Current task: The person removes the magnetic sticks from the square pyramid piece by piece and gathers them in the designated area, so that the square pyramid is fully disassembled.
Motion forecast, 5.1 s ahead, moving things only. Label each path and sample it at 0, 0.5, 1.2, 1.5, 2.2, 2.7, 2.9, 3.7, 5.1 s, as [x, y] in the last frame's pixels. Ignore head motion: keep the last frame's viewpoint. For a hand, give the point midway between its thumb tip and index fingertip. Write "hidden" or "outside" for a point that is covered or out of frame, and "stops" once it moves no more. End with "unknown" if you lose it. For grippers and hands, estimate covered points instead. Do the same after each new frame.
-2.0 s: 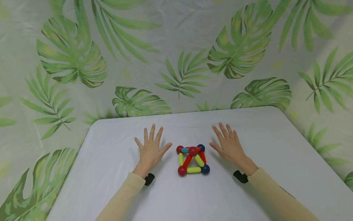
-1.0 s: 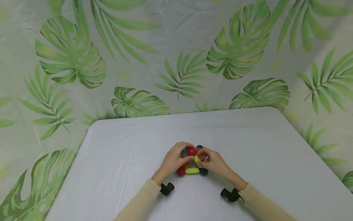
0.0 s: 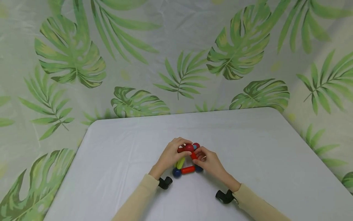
red magnetic ball: [189, 149] [186, 150] [190, 149] [187, 150] [190, 156] [182, 135] [181, 131] stops
red magnetic ball: [196, 146] [197, 153] [205, 159] [206, 163] [204, 176] stops
red magnetic ball: hidden hidden hidden [192, 148] [197, 154] stops
blue magnetic ball: [176, 173] [172, 172] hidden hidden hidden [176, 155] stops
blue magnetic ball: [199, 168] [196, 174] [182, 174] [181, 175] [180, 178] stops
yellow magnetic stick: [180, 163] [178, 163] [180, 151] [181, 152] [183, 155] [184, 156] [184, 156] [184, 156] [158, 131]
yellow magnetic stick: hidden hidden hidden [194, 153] [201, 164] stops
light blue magnetic stick: [194, 147] [193, 150] [197, 157] [195, 159] [197, 167] stops
red magnetic stick: [194, 157] [192, 163] [185, 163] [185, 164] [185, 168] stops
red magnetic stick: [181, 149] hidden hidden hidden hidden [195, 157] stops
red magnetic stick: [188, 170] [185, 173] [177, 166] stops
red magnetic stick: hidden [197, 161] [193, 169] [192, 170] [192, 177] stops
left hand: [194, 148] [191, 149] [193, 148] [190, 148] [193, 153] [185, 134] [184, 130] [179, 127] [162, 131]

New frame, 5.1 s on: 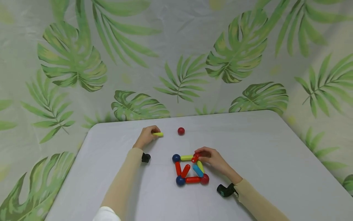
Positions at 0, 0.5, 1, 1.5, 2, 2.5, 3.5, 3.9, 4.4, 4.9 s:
red magnetic stick: [186, 171] [186, 171] [186, 170] [182, 166] [158, 140] [158, 137] stops
red magnetic stick: [195, 160] [195, 160] [195, 160] [195, 160] [195, 160] [195, 160] [171, 147] [157, 141] stops
left hand: [162, 134] [162, 133] [189, 168] [184, 163] [159, 138] [161, 136] [172, 147] [157, 140] [164, 139] [198, 170]

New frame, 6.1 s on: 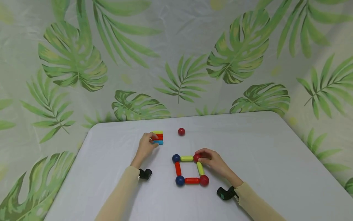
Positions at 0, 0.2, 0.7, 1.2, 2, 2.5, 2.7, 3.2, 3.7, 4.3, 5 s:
blue magnetic ball: [176, 158] [176, 158] [176, 157] [173, 134] [174, 132] stops
yellow magnetic stick: [186, 158] [186, 158] [186, 158] [186, 158] [187, 157] [184, 155] [171, 148] [157, 146] stops
red magnetic stick: [178, 169] [178, 169] [178, 169] [178, 169] [178, 169] [178, 169] [178, 169] [178, 169] [178, 169] [179, 171] [164, 155]
left hand: [163, 143] [177, 155] [181, 158] [177, 134] [188, 153] [187, 155] [174, 149] [159, 145] [182, 163] [181, 168] [166, 154]

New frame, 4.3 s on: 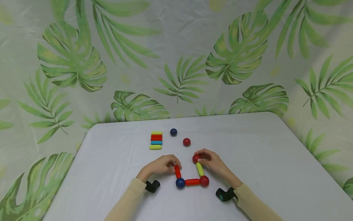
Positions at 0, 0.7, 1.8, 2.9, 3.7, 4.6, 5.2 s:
red magnetic ball: [204, 181] [204, 181] [204, 181] [204, 181] [204, 181] [204, 181] [182, 168]
blue magnetic ball: [180, 183] [180, 183] [181, 183] [177, 140] stops
yellow magnetic stick: [200, 169] [200, 169] [200, 169] [200, 169] [200, 169] [200, 169] [193, 165]
red magnetic stick: [178, 172] [163, 156] [156, 155] stops
red magnetic stick: [192, 182] [192, 182] [192, 182] [192, 182] [192, 183] [157, 150] [156, 150]
left hand: [180, 169] [165, 155] [187, 185] [180, 140] [197, 184] [158, 153] [188, 169]

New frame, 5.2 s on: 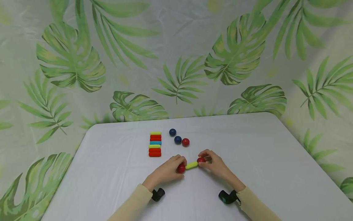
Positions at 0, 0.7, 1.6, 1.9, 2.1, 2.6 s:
red magnetic ball: [181, 168] [179, 161] [179, 148] stops
left hand: [187, 169] [185, 161] [188, 156] [192, 163] [188, 162] unknown

